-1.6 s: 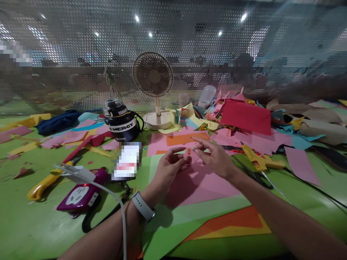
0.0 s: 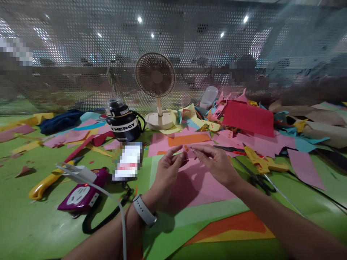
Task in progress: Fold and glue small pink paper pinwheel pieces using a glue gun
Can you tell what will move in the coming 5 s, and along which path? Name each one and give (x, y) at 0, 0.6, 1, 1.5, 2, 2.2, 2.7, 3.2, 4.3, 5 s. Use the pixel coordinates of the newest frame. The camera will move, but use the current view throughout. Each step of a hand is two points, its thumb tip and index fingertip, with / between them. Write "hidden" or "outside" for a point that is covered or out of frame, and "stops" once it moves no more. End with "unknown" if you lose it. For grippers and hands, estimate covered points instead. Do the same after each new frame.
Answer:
small pink paper piece with orange squares: (188, 152) (191, 153) (193, 155) (193, 156) (194, 156) (193, 157) (194, 159) (194, 160) (193, 156) (193, 155)
left hand: (187, 154)/(183, 146) (191, 156)/(189, 156) (193, 158)/(192, 158) (197, 161)/(193, 159) (196, 161)/(194, 160) (197, 162)/(195, 161) (198, 164)/(196, 164) (198, 163)/(196, 164) (196, 161)/(196, 161) (196, 160)/(196, 160)
right hand: (195, 152)/(188, 147) (198, 147)/(197, 146) (196, 151)/(194, 151) (197, 151)/(195, 152) (196, 152)/(196, 153) (196, 152)/(195, 154) (197, 156)/(197, 154) (198, 157)/(198, 155) (196, 157)/(194, 156) (195, 154)/(196, 160)

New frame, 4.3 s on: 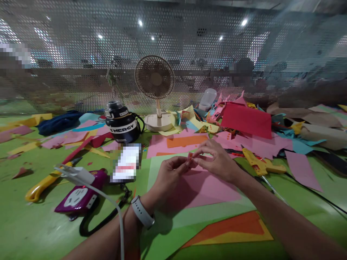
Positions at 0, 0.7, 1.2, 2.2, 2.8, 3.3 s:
left hand: (194, 162)/(194, 162) (194, 162)/(194, 161) (193, 162)/(194, 163) (193, 160)/(192, 164) (190, 158)/(190, 161) (191, 159)/(187, 160)
right hand: (194, 158)/(193, 158) (193, 155)/(195, 161) (194, 156)/(196, 161) (194, 154)/(195, 159) (195, 150)/(196, 156) (237, 133)/(232, 135)

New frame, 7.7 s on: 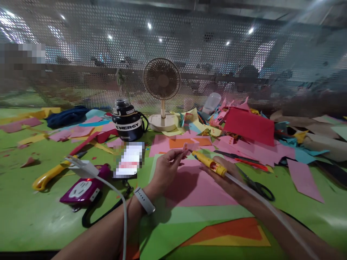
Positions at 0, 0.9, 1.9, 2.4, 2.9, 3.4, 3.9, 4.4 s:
small pink paper piece with orange squares: (188, 148) (169, 142) (171, 143) (183, 150) (174, 144) (179, 149) (175, 144) (174, 143)
left hand: (185, 154)/(186, 153) (172, 145)/(170, 145) (174, 145)/(172, 147) (182, 152)/(183, 154) (174, 145)/(172, 147) (177, 149)/(177, 151) (176, 147)/(175, 150) (173, 145)/(172, 147)

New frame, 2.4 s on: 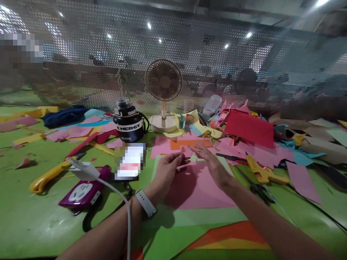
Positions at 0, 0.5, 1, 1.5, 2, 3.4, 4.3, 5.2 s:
small pink paper piece with orange squares: (185, 152) (177, 146) (182, 150) (178, 145) (177, 144) (176, 144) (175, 145) (181, 150)
left hand: (184, 154)/(186, 155) (177, 147)/(175, 149) (180, 150)/(179, 152) (178, 149)/(178, 151) (176, 147)/(175, 149) (176, 147)/(174, 150) (174, 146)/(173, 148) (182, 151)/(181, 154)
right hand: (201, 151)/(190, 147) (186, 173)/(187, 161) (209, 146)/(198, 148) (188, 169)/(189, 160) (202, 150)/(199, 153) (189, 150)/(192, 153) (183, 157)/(185, 155) (194, 147)/(183, 145)

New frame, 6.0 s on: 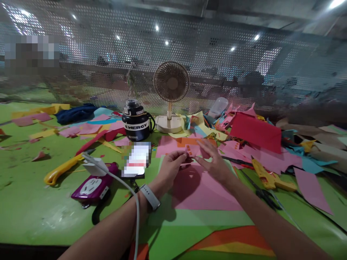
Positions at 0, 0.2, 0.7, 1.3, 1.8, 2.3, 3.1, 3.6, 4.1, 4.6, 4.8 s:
small pink paper piece with orange squares: (190, 151) (192, 151) (198, 155) (199, 157) (199, 157) stops
left hand: (190, 153)/(190, 155) (192, 154)/(191, 155) (198, 159)/(196, 160) (203, 165)/(197, 164) (202, 164)/(196, 165) (202, 164)/(196, 165) stops
right hand: (195, 157)/(195, 141) (197, 156)/(198, 140) (201, 152)/(199, 153) stops

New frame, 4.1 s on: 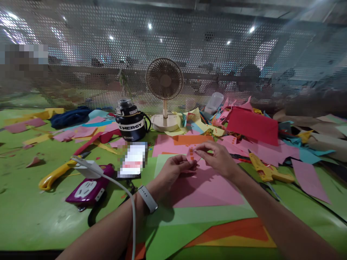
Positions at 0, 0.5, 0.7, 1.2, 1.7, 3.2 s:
left hand: (197, 161)/(190, 164) (197, 161)/(190, 164) (197, 161)/(190, 164) (196, 161)/(191, 164) (197, 162)/(191, 164) (194, 158)/(190, 151)
right hand: (196, 151)/(194, 152) (197, 151)/(194, 152) (197, 151)/(194, 152) (197, 150)/(194, 151) (197, 150)/(195, 151) (245, 124)/(238, 121)

